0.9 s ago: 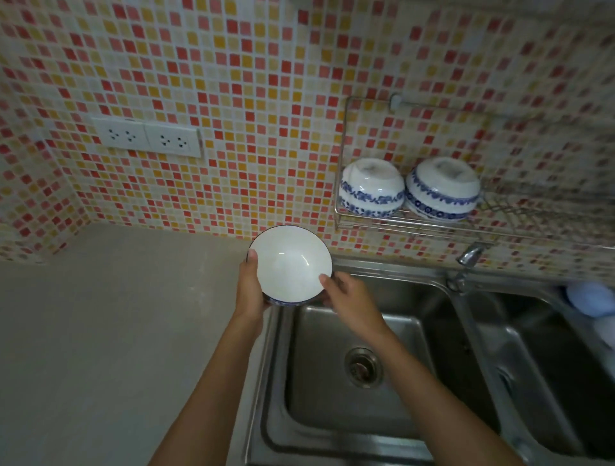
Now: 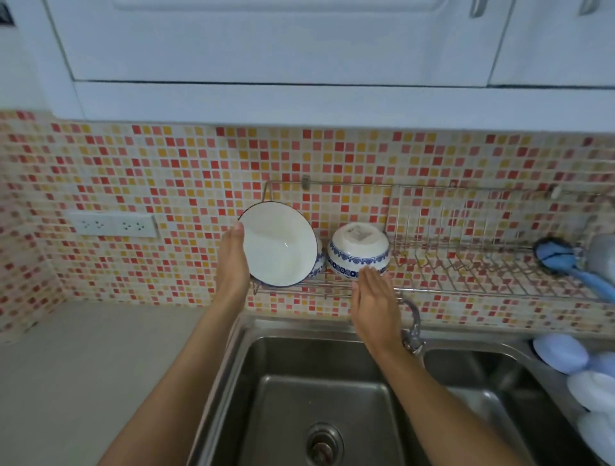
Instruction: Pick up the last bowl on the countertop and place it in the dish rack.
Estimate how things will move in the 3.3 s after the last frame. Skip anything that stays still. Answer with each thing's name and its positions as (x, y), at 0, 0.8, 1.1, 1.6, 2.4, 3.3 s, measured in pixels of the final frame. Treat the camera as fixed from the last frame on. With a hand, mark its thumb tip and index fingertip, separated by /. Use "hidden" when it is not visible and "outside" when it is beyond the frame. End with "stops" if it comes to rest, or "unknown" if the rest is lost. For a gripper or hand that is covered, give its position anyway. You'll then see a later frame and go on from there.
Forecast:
white bowl with blue floral pattern: (278, 244) (303, 217) (298, 235) (298, 243) stops
left hand: (236, 222)/(244, 222) (321, 228)/(310, 203) (323, 250)/(314, 228) (320, 257)/(314, 237) (318, 271)/(316, 238) (317, 291)/(285, 255)
right hand: (356, 285)/(363, 278) (356, 286)/(360, 275) (356, 285)/(359, 276) (356, 286)/(360, 277) (356, 287)/(360, 278) (345, 283)/(362, 263)

